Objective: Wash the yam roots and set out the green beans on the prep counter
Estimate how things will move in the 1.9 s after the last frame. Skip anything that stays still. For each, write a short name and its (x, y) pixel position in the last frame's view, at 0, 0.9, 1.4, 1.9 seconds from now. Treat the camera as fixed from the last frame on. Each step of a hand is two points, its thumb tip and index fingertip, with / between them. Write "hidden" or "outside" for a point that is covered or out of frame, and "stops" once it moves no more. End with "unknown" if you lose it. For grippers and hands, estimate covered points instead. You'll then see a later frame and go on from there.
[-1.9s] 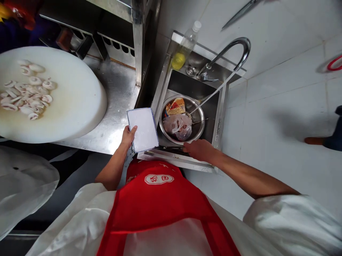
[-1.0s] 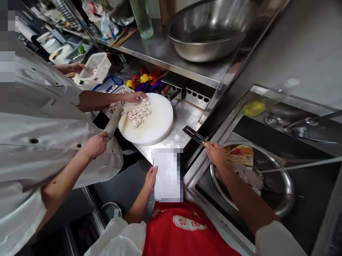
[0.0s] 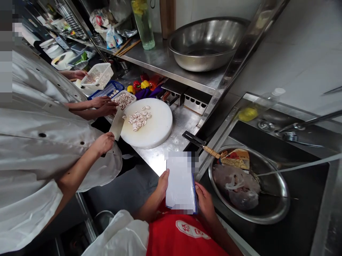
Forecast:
white and blue cardboard box: (181, 182) (180, 183) (197, 188) (187, 183)
left hand: (170, 169)/(173, 173) (171, 166)/(175, 172) (203, 193)/(201, 174) (187, 185)/(187, 174)
right hand: (195, 184)/(191, 181) (190, 184)/(187, 178) (199, 196)/(198, 185) (195, 191)/(192, 182)

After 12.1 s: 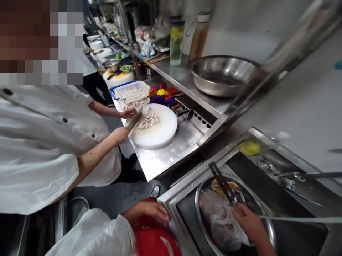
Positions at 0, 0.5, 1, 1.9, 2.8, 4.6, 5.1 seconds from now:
black peeler with wooden handle: (226, 188) (155, 222) outside outside outside hidden hidden
black plastic trash bag: hidden hidden hidden hidden hidden outside (15, 229)
left hand: (168, 222)/(166, 224) (126, 249)/(117, 255) outside unknown

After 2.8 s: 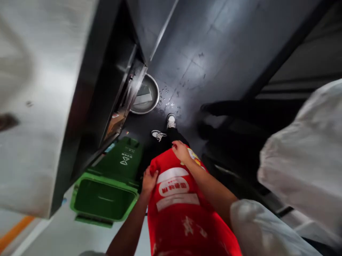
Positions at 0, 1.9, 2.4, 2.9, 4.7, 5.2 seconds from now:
black plastic trash bag: hidden (96, 87) (141, 94) (168, 142) hidden hidden
right hand: (174, 147)/(171, 144) (97, 82)/(96, 79) (172, 100)/(169, 101) (195, 168)/(192, 174) unknown

